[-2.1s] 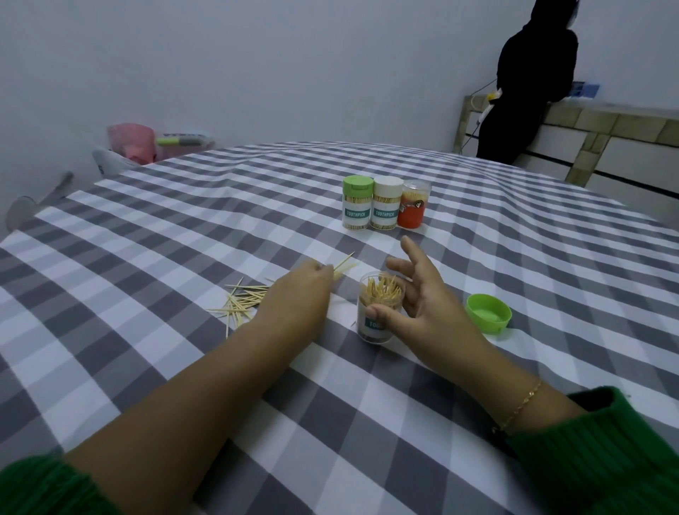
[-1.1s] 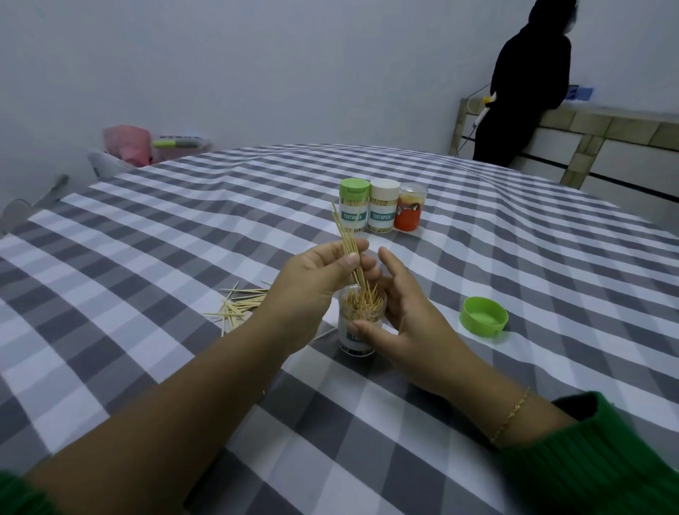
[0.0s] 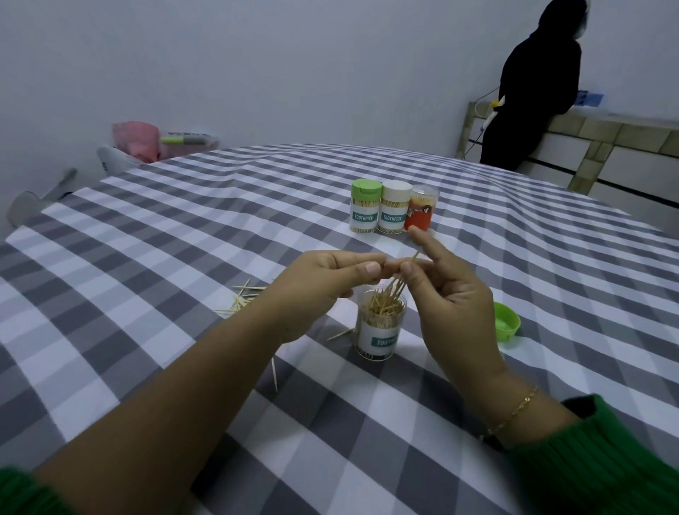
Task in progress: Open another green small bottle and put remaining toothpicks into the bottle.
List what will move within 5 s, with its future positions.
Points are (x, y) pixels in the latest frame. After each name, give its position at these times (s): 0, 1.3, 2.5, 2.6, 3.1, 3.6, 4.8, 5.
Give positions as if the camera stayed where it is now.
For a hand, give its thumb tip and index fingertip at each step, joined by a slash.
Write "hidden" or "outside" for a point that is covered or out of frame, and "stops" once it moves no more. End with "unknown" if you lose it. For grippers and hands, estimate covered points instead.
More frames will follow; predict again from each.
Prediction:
bunch of wooden toothpicks: (242, 301) (260, 301) (284, 270) (293, 254) (350, 228) (391, 273) hidden hidden
left hand: (376, 265)/(391, 260) (242, 304)/(276, 270) (274, 275)/(285, 271) (295, 256)/(305, 258) (351, 229)/(358, 220) (394, 286)/(399, 279) (353, 330)/(386, 292) (370, 339)/(391, 295)
right hand: (403, 264)/(409, 228) (370, 300)/(355, 262) (366, 305)/(358, 258) (362, 314)/(360, 258) (348, 328)/(381, 247) (352, 326)/(391, 243) (363, 308)/(363, 273) (364, 310)/(359, 277)

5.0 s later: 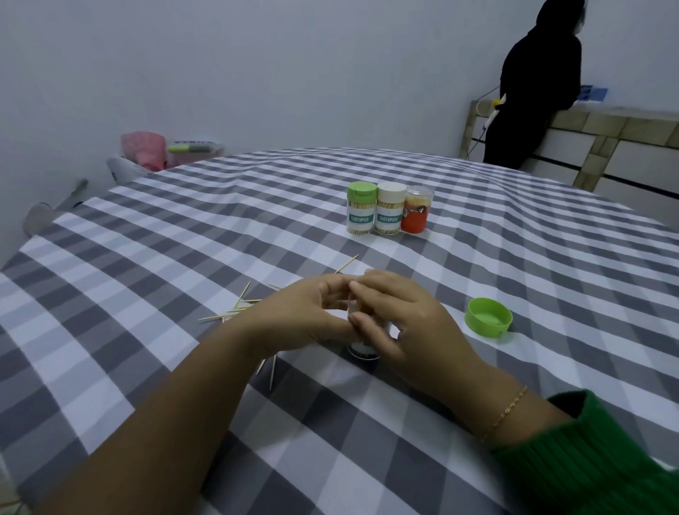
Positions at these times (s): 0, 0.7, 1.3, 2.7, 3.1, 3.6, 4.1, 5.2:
bunch of wooden toothpicks: (273, 331) (273, 331) (287, 326) hidden hidden (351, 262) (360, 261) (362, 296)
left hand: (361, 336)/(382, 294) (288, 286)/(273, 304) (276, 339)/(281, 345) (310, 313)/(314, 307) (302, 301)/(316, 278) (352, 247)/(353, 227) (362, 253)/(363, 230) (260, 292)/(284, 266)
right hand: (354, 308)/(350, 277) (349, 332)/(371, 248) (347, 335)/(369, 251) (350, 333)/(375, 250) (347, 335)/(375, 250) (346, 336)/(374, 251) (347, 336)/(373, 250) (338, 328)/(348, 249)

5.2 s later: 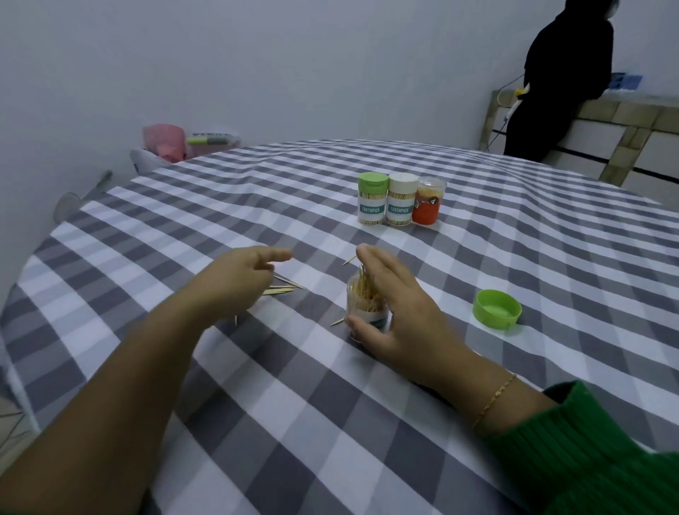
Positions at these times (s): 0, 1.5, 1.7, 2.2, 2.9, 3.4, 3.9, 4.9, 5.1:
clear toothpick bottle: (367, 309) (367, 310) (368, 310) (377, 304) (395, 302) (396, 299) (402, 302) (367, 311) (367, 310)
bunch of wooden toothpicks: (276, 289) (282, 288) (299, 290) (321, 285) (362, 302) (374, 265) (342, 274) (266, 293) (270, 294)
left hand: (270, 278)/(294, 254) (266, 285)/(274, 289) (288, 283)/(297, 280) (307, 282)/(311, 285) (350, 296)/(345, 307) (362, 266)/(367, 260) (379, 297)/(374, 310) (257, 281)/(268, 288) (246, 310)/(259, 283)
right hand: (343, 314)/(355, 237) (354, 309)/(349, 257) (353, 309)/(350, 256) (365, 308)/(374, 234) (381, 307)/(393, 228) (382, 306)/(392, 227) (389, 307)/(394, 228) (356, 316)/(360, 244) (357, 316)/(361, 244)

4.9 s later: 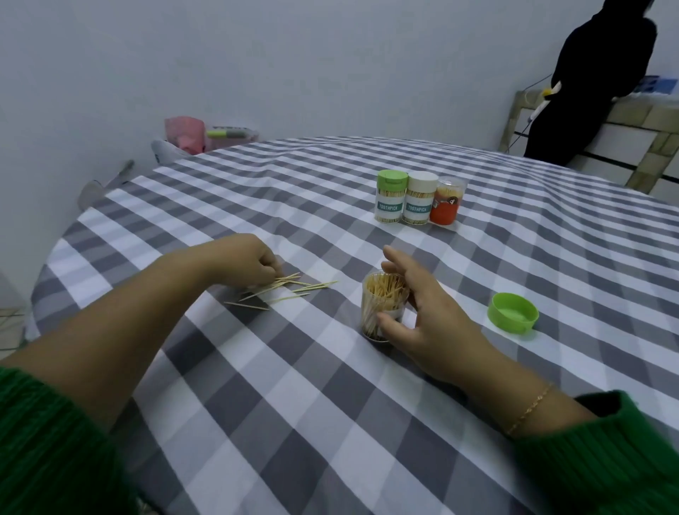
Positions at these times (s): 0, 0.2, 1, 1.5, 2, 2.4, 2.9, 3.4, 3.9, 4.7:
bunch of wooden toothpicks: (282, 286) (286, 286) (291, 286) (300, 285) (309, 288) (318, 284) (302, 247) (362, 221) (387, 259) (391, 280)
left hand: (274, 273)/(284, 281) (262, 301)/(276, 275) (265, 288)/(268, 268) (276, 284)/(287, 278) (299, 285)/(322, 274) (306, 280)/(312, 268) (295, 253)/(300, 250) (360, 215)/(371, 201) (394, 250)/(407, 237) (382, 258)/(402, 255)
right hand: (372, 312)/(379, 240) (372, 312)/(380, 241) (374, 313)/(384, 241) (373, 312)/(388, 237) (375, 314)/(389, 236) (374, 314)/(388, 236) (375, 313)/(386, 236) (372, 312)/(387, 235) (374, 312)/(412, 225) (377, 312)/(383, 242)

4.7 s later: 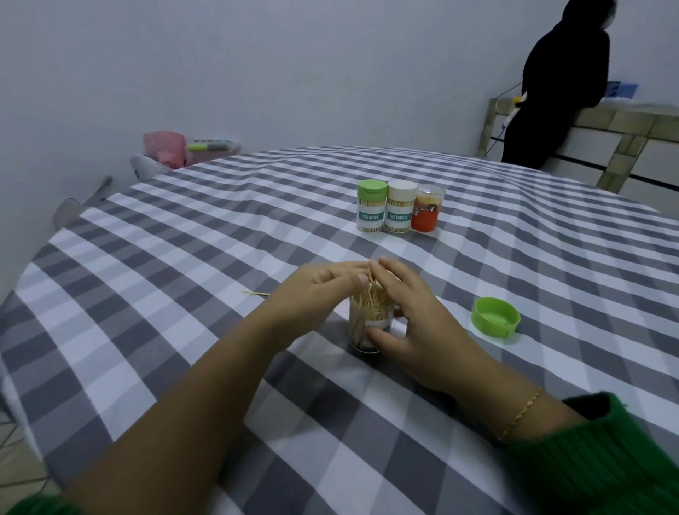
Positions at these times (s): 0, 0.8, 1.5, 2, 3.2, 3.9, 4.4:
clear toothpick bottle: (370, 320) (369, 319) (370, 319) (372, 318) (364, 314) (375, 302) (385, 304)
a few wooden toothpicks: (257, 293) (266, 284) (334, 261) (365, 280) hidden hidden hidden
left hand: (363, 270)/(382, 266) (259, 281)/(263, 297) (337, 264)/(343, 262) (363, 263)/(370, 272) (378, 326)/(374, 284) (391, 320)/(385, 252) (394, 322)/(409, 278)
right hand: (361, 325)/(364, 253) (360, 327)/(363, 255) (358, 330)/(370, 244) (359, 328)/(372, 245) (361, 307)/(360, 265) (411, 276)/(403, 248) (456, 311)/(451, 284)

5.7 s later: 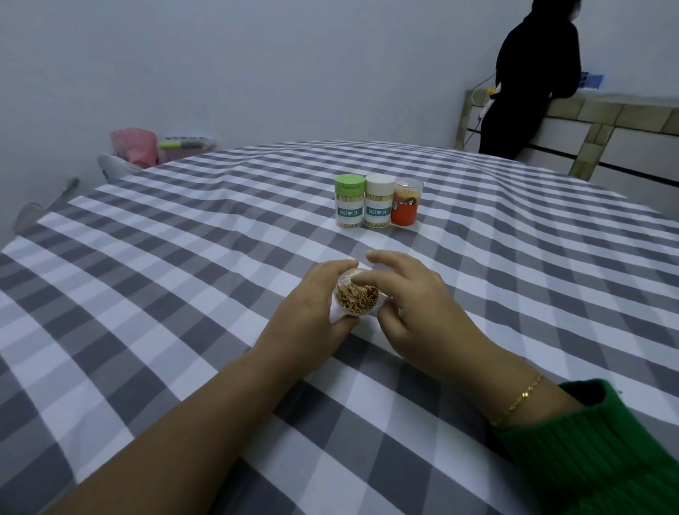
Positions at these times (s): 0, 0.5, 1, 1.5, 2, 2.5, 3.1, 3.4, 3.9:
clear toothpick bottle: (356, 296) (363, 297) (361, 297) (360, 301) (366, 306) (369, 309) (371, 307) (368, 308) (329, 232)
green bottle lid: hidden hidden hidden (410, 305) (377, 271) (372, 279) (372, 279) (370, 278) (327, 205)
left hand: (363, 311)/(358, 259) (369, 316)/(366, 261) (368, 317)/(362, 258) (373, 320)/(358, 255) (381, 320)/(371, 267) (381, 328)/(381, 302) (387, 326)/(383, 290) (387, 322)/(380, 288) (341, 241)/(317, 207)
right hand: (378, 302)/(347, 275) (382, 300)/(349, 283) (392, 294)/(370, 269) (389, 315)/(387, 274) (365, 282)/(380, 264) (343, 298)/(365, 249) (359, 293)/(395, 209) (348, 293)/(385, 221) (357, 252)/(370, 225)

